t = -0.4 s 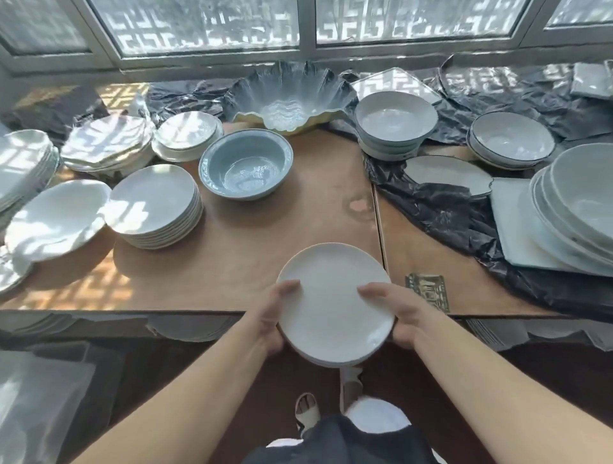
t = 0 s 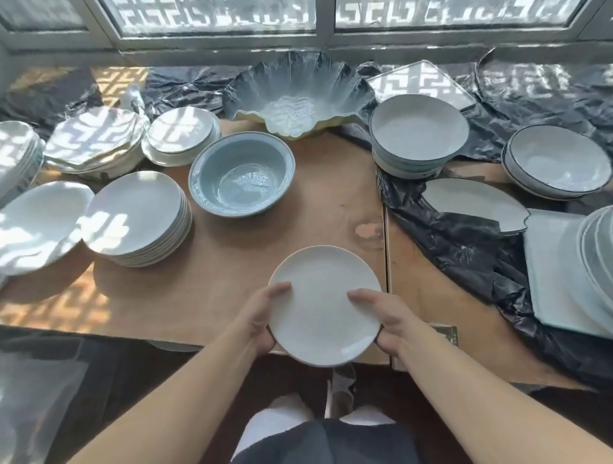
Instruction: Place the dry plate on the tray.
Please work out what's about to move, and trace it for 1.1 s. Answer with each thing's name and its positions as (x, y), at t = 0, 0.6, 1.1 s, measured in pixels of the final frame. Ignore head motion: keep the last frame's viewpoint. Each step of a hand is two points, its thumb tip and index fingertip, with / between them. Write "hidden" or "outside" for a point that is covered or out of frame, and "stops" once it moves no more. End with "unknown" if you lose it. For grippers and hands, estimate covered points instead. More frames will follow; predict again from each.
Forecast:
small stack of white round plates: (325, 305) (325, 267) (327, 266)
left hand: (291, 286)/(299, 291) (300, 250)/(301, 257) (303, 249)/(304, 256)
right hand: (345, 295)/(343, 295) (343, 262)/(343, 262) (344, 260)/(346, 260)

